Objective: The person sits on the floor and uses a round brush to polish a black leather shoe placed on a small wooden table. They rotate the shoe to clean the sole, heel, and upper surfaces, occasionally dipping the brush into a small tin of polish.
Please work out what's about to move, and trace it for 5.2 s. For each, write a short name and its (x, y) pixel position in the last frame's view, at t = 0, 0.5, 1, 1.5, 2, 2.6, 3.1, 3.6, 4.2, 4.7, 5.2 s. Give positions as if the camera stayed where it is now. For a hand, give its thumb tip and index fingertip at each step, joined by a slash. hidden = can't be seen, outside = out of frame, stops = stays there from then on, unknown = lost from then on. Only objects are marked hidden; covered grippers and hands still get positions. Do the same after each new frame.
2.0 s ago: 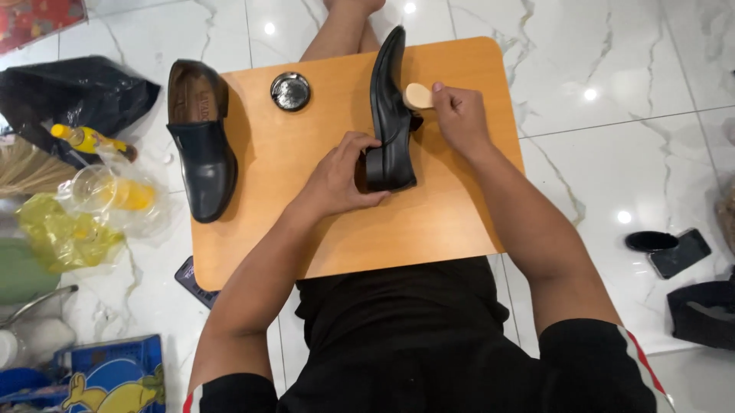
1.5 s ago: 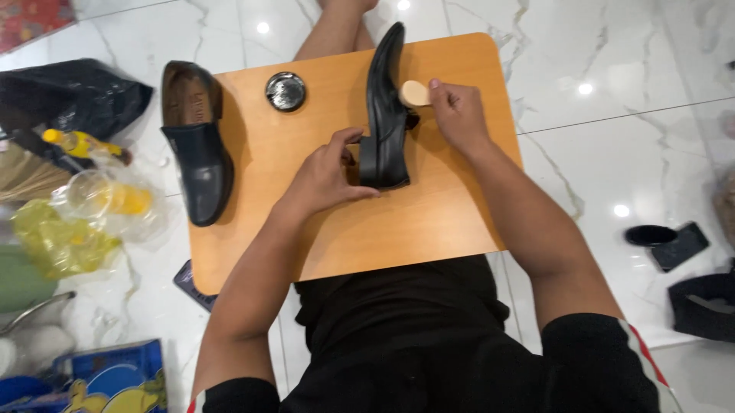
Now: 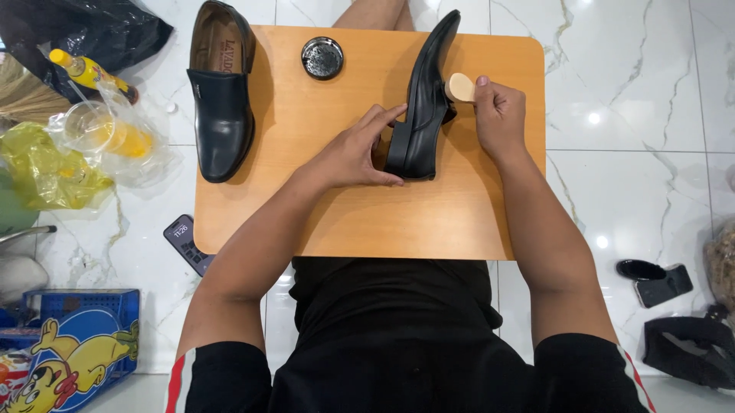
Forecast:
round wooden polish brush: (465, 89) (460, 98) (462, 95) (430, 140) (460, 101) stops
left hand: (397, 189)/(405, 106) (391, 188)/(408, 108) (397, 192)/(406, 113) (397, 190)/(406, 110) (393, 194)/(406, 112) (393, 194)/(405, 114) (391, 195)/(400, 117) (391, 200)/(398, 121) (390, 201)/(397, 119) (396, 199)/(400, 124) (396, 195)/(401, 116)
right hand: (482, 79)/(480, 116) (478, 87)/(481, 123) (486, 82)/(486, 126) (442, 116)/(462, 145) (477, 89)/(480, 124) (476, 91)/(481, 127) (474, 91)/(480, 127) (473, 91)/(481, 127) (473, 92)/(479, 129) (477, 87)/(481, 132) (477, 86)/(486, 127)

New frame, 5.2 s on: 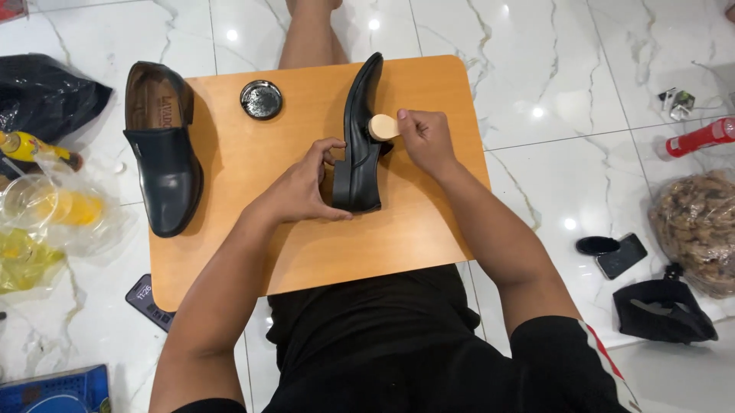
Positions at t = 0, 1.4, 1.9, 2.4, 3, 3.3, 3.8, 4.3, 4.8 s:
round wooden polish brush: (388, 127) (387, 127) (388, 128) (386, 126) (384, 130) (382, 130) (382, 129) (383, 126) (459, 86)
left hand: (348, 220)/(340, 146) (349, 225)/(342, 149) (350, 216)/(337, 151) (359, 210)/(340, 152) (357, 201)/(339, 157) (358, 204)/(339, 153) (351, 202)/(334, 156) stops
right hand: (403, 109)/(419, 145) (402, 109)/(414, 144) (401, 109)/(416, 143) (401, 106)/(414, 142) (397, 110)/(412, 144) (398, 108)/(413, 144) (397, 107)/(412, 142) (398, 105)/(413, 140) (462, 75)/(443, 117)

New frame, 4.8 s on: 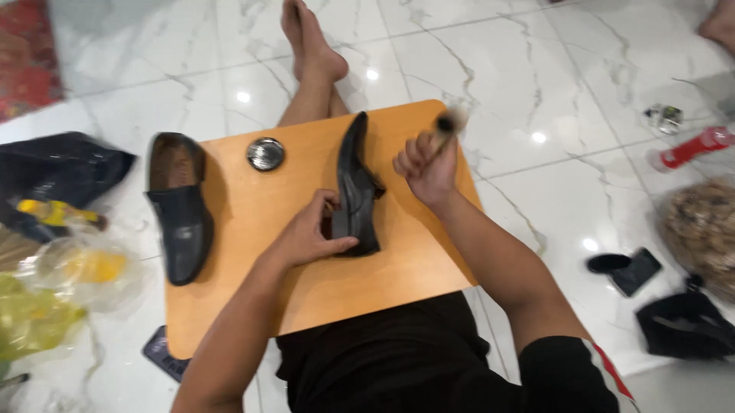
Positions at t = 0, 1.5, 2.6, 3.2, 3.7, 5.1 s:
black leather shoe: (357, 187) (350, 187) (352, 192) (353, 191) (354, 190) (323, 179)
round wooden polish brush: (444, 130) (442, 125) (413, 116) (434, 113) (410, 134) (349, 164)
left hand: (358, 242)/(338, 204) (351, 242)/(333, 205) (348, 242)/(333, 184) (349, 239)/(335, 184) (349, 237)/(335, 184) (319, 225)/(284, 178)
right hand: (446, 120)/(434, 157) (424, 118)/(408, 122) (410, 128)/(400, 142) (423, 124)/(414, 138) (409, 125)/(399, 152) (364, 177)/(353, 161)

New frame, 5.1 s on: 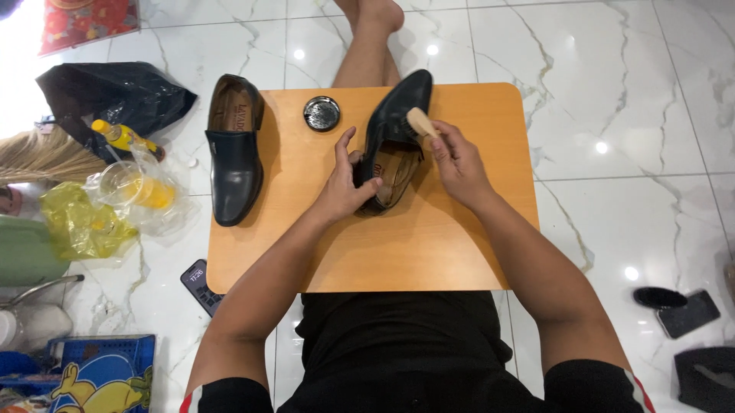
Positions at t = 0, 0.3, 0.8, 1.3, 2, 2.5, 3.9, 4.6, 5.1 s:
round wooden polish brush: (424, 125) (411, 143) (439, 120) (444, 115) (471, 104) (469, 99) (434, 134) (422, 139) (434, 128)
left hand: (380, 183)/(353, 130) (374, 186)/(361, 132) (387, 193)/(374, 141) (387, 194)/(373, 144) (379, 178)/(359, 150) (374, 177)/(369, 140) stops
right hand: (437, 141)/(428, 123) (418, 160)/(414, 134) (455, 135)/(448, 110) (448, 132)/(445, 119) (471, 119)/(474, 93) (470, 114)/(479, 91) (437, 143)/(437, 123) (430, 149)/(421, 133) (443, 132)/(438, 146)

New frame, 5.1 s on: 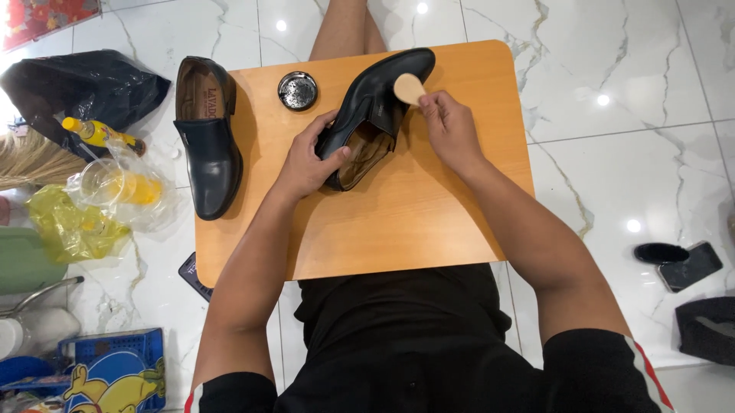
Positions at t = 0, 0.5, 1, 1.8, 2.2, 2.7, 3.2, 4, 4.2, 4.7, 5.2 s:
black leather shoe: (367, 116) (373, 117) (372, 116) (373, 113) (379, 116) (381, 117) (379, 126) (380, 128) (375, 124) stops
round wooden polish brush: (412, 92) (419, 85) (425, 77) (396, 121) (401, 115) (403, 111) (413, 108) (424, 76) (428, 74) (423, 81) (420, 83)
left hand: (351, 151)/(343, 114) (356, 154)/(346, 114) (348, 150)/(341, 116) (348, 142)/(347, 112) (354, 143)/(353, 118) (361, 147)/(353, 116) (359, 158)/(351, 126) (357, 159)/(351, 128) (352, 159)/(345, 128) stops
right hand: (423, 96)/(420, 112) (440, 78)/(441, 114) (444, 82)/(444, 107) (398, 134)/(418, 140) (404, 129)/(427, 139) (400, 121)/(429, 130) (415, 114)/(437, 134) (427, 92)/(440, 94) (427, 94)/(443, 93) (423, 94)/(439, 102) (418, 97)/(434, 104)

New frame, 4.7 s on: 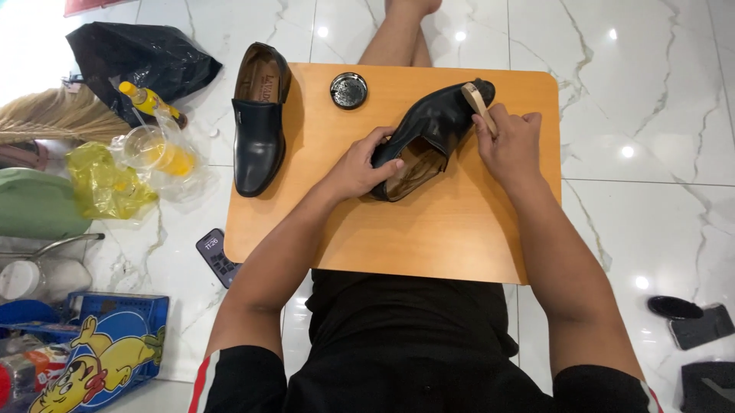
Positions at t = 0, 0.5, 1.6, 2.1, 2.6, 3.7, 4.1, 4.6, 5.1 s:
round wooden polish brush: (478, 104) (475, 105) (470, 115) (472, 113) (480, 114) (468, 138) (481, 132) (462, 131) (462, 129)
right hand: (475, 116)/(488, 125) (471, 118)/(485, 127) (469, 126)/(475, 116) (471, 126)/(477, 125) (473, 123)/(482, 123) (453, 140)/(462, 146) (459, 136)/(458, 139) (447, 147)/(465, 136) (462, 136)/(477, 132)

